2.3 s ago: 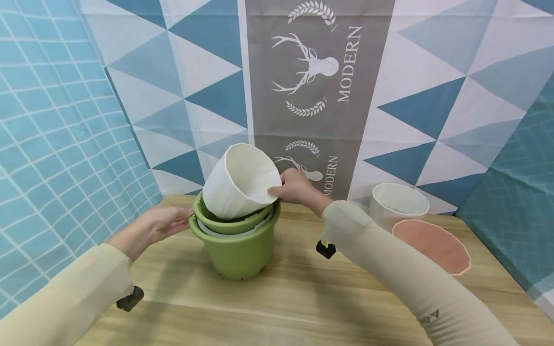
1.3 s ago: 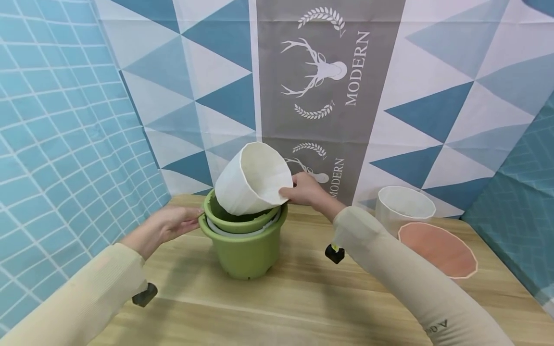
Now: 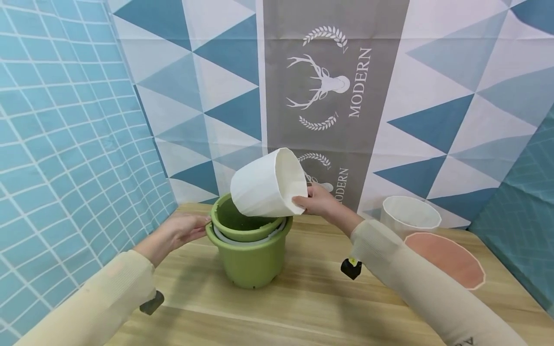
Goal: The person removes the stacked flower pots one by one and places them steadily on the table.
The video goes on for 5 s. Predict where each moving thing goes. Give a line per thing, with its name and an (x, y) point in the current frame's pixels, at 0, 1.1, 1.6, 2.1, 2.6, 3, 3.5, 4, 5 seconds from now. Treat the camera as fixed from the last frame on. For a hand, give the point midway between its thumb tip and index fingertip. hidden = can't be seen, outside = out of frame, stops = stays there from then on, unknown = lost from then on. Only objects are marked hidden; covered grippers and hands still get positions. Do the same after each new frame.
white faceted flower pot: (269, 185) (280, 185) (284, 184) (285, 185) (287, 186) (291, 187) (299, 187) (308, 188) (321, 193)
right hand: (288, 202) (296, 201) (299, 201) (299, 201) (301, 201) (303, 202) (310, 199) (319, 199) (337, 204)

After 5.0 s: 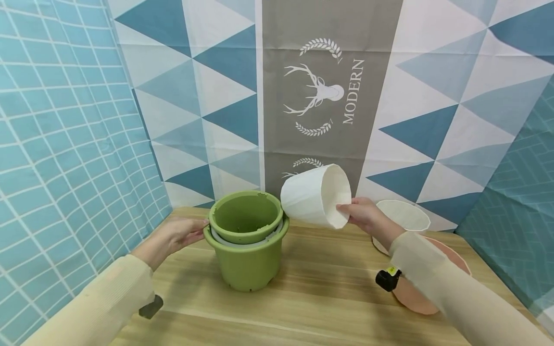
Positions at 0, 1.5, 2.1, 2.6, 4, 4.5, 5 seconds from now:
white faceted flower pot: (317, 197) (330, 205) (332, 206) (335, 213) (342, 224) stops
right hand: (332, 207) (347, 204) (351, 207) (354, 211) (362, 220) stops

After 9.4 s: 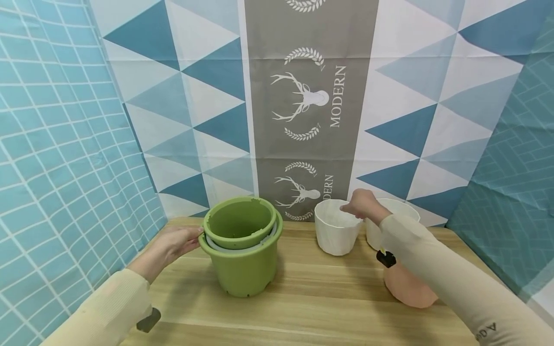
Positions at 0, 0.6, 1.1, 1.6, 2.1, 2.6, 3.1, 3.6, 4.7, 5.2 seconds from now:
right hand: (343, 212) (330, 215) (323, 216) (314, 217) (303, 220) (296, 221) (286, 222) (277, 224) (268, 220) (266, 217)

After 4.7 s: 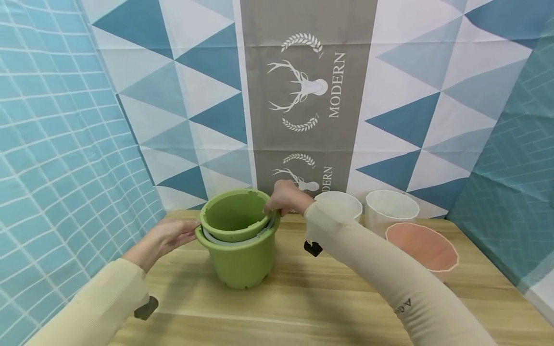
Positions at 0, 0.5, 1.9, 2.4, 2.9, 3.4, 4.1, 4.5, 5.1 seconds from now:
right hand: (265, 212) (264, 210) (269, 208) (270, 208) (271, 204) (271, 203) (269, 199) (267, 199) (264, 194)

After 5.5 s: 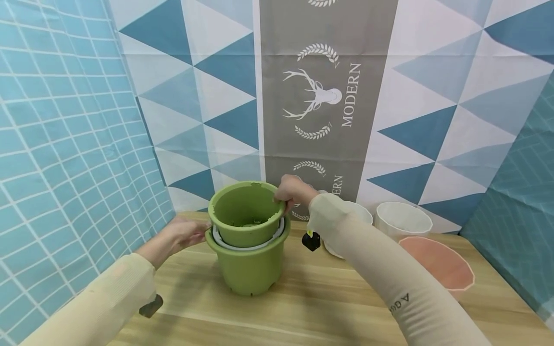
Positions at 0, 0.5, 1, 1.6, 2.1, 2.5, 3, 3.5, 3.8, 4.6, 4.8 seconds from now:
smaller green flower pot: (248, 215) (249, 214) (252, 209) (257, 206) (257, 205) (258, 204) (261, 202) (263, 203) stops
right hand: (275, 200) (279, 204) (280, 200) (282, 205) (286, 209) (287, 210) stops

